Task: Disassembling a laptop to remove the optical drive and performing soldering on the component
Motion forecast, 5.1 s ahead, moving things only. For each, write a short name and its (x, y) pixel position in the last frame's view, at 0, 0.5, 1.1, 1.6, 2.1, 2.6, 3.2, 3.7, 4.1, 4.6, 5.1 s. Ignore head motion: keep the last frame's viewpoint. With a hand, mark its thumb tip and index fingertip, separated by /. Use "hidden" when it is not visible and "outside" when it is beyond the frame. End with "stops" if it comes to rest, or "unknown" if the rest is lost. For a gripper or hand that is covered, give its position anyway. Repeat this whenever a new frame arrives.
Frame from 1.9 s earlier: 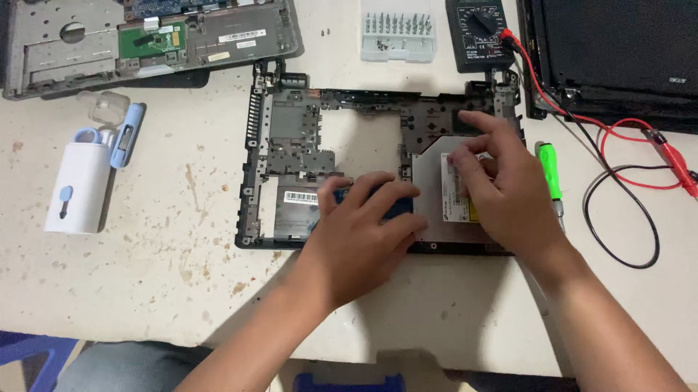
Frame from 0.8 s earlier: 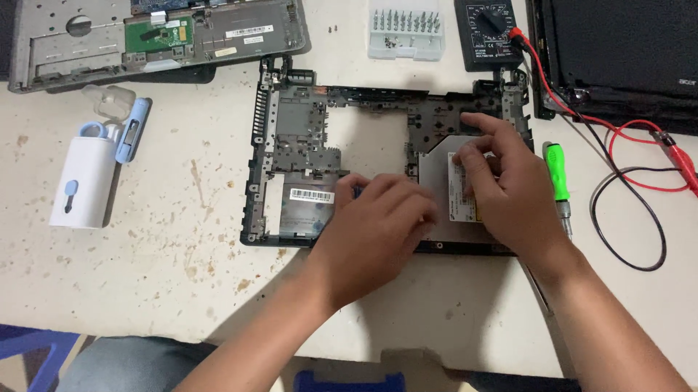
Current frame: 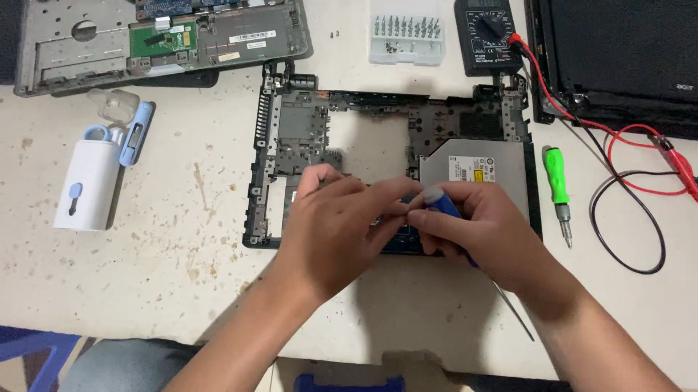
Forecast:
blue-handled screwdriver: (467, 248) (470, 256) (604, 180) (598, 174) (589, 172) (589, 168) (589, 164) (573, 171) (582, 167) (582, 169) outside
green-handled screwdriver: (560, 195) (560, 195) (560, 195) (586, 211) (593, 221) stops
left hand: (402, 209)/(414, 194) (402, 214)/(418, 192) (363, 208)/(365, 195) (362, 207)/(367, 196) (361, 209)/(363, 196) (363, 210)/(365, 198) (363, 210)/(365, 198) (364, 212)/(366, 200) (362, 212)/(364, 200) (362, 212)/(364, 202) (385, 234)/(385, 217)
right hand: (408, 214)/(407, 220) (416, 216)/(416, 223) (566, 163)/(566, 184) (573, 176)/(583, 184) (568, 180)/(581, 196) (556, 164)/(563, 176) (564, 169)/(562, 161) (545, 175)/(551, 182) (550, 163)/(575, 177) (545, 173)/(557, 168) (677, 110)/(653, 133)

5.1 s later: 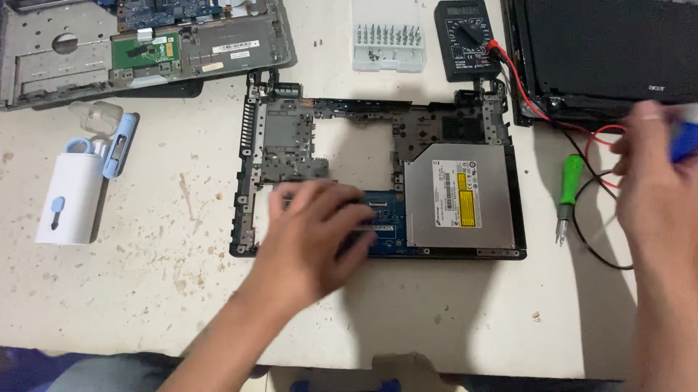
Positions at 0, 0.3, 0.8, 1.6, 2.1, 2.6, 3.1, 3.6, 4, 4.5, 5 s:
blue-handled screwdriver: (684, 142) (657, 181) (585, 173) (653, 143) (594, 167) (513, 158) (512, 157) (497, 169) (483, 139) (482, 137) (461, 148)
green-handled screwdriver: (567, 197) (567, 197) (566, 195) (580, 175) stops
left hand: (374, 235)/(374, 219) (403, 261)/(410, 234) (399, 259)/(409, 225) (401, 267)/(408, 231) (406, 281)/(414, 232) (411, 273)/(415, 226) stops
right hand: (648, 108)/(628, 131) outside/(687, 164) (550, 190)/(580, 186) (625, 128)/(631, 140) (688, 150)/(629, 148) (550, 119)/(545, 134) (548, 118)/(543, 134) (504, 152)/(517, 148) (481, 124)/(527, 85) (504, 122)/(563, 91) (487, 138)/(501, 104)

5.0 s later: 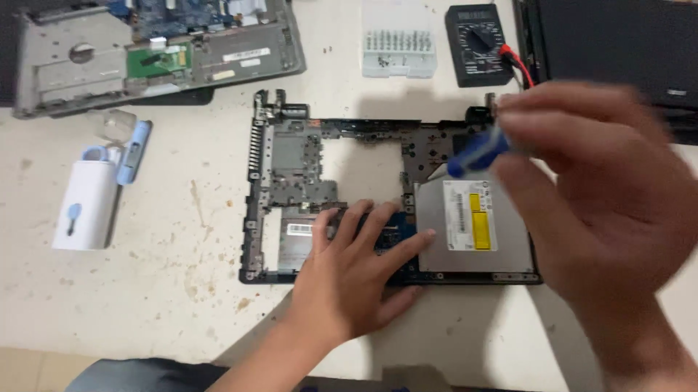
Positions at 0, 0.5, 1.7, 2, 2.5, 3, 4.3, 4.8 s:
blue-handled screwdriver: hidden (552, 96) (583, 215) (573, 206) stops
green-handled screwdriver: (596, 189) (596, 189) (596, 189) (596, 189) (615, 196) hidden hidden hidden
right hand: (498, 150)/(514, 115) (686, 83)/(678, 23) (570, 182)/(570, 161) (546, 161)/(564, 147) (591, 181)/(629, 165) (506, 138)/(513, 127) (451, 154)/(445, 134) (478, 136)/(462, 117)

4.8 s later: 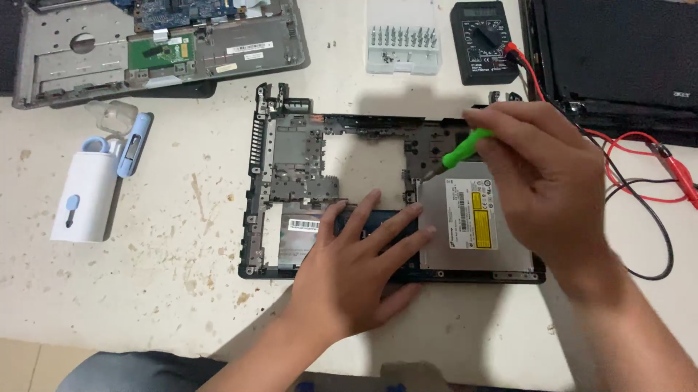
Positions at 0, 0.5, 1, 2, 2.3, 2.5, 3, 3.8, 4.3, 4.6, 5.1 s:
green-handled screwdriver: hidden hidden (419, 166) (414, 169) hidden hidden hidden hidden (603, 251) (597, 279) (596, 282)
right hand: (485, 134)/(469, 114) (440, 158)/(459, 135) (449, 152)/(445, 128) (428, 182)/(448, 160) (445, 173)/(452, 164) (437, 163)/(443, 182) (424, 165)/(463, 165) (463, 159)/(466, 190) (566, 257)/(577, 259) (575, 281)/(570, 287) (574, 281)/(574, 287)

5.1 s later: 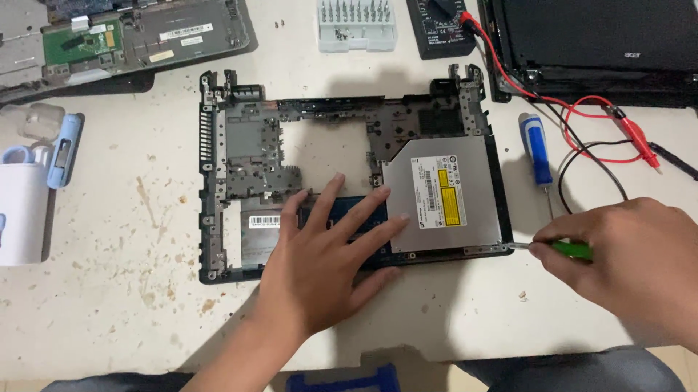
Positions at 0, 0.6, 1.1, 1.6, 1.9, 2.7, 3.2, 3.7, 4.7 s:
green-handled screwdriver: (560, 248) (560, 248) (551, 249) (540, 239) (561, 245) (568, 251) (565, 249) (561, 247) (551, 247)
right hand: (542, 247)/(543, 253) (541, 246)/(538, 254) (535, 248)/(545, 254) (534, 245)/(552, 243) (534, 244)/(552, 248) (542, 245)/(545, 255) (537, 245)/(545, 251) (535, 244)/(547, 253) (540, 216)/(534, 230)

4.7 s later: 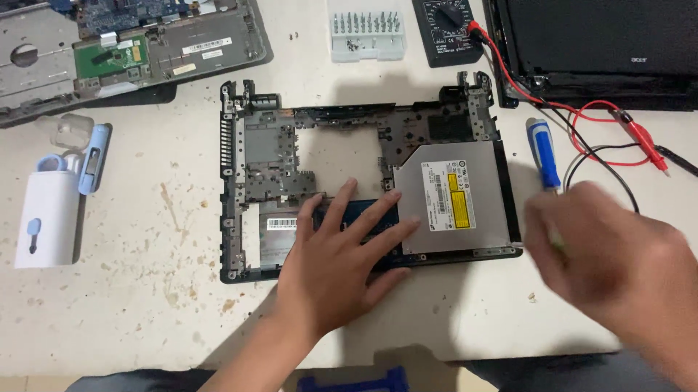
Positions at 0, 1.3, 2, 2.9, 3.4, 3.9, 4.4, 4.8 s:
green-handled screwdriver: (558, 249) (565, 238) (566, 249) (569, 245) (572, 246) (573, 243) (573, 229) (571, 228)
right hand: (548, 220)/(541, 233) (593, 234)/(603, 226) (587, 239)/(595, 239) (595, 245)/(630, 238) (632, 261)/(629, 238) (630, 252)/(641, 235) (610, 214)/(628, 204) (620, 224)/(626, 192)

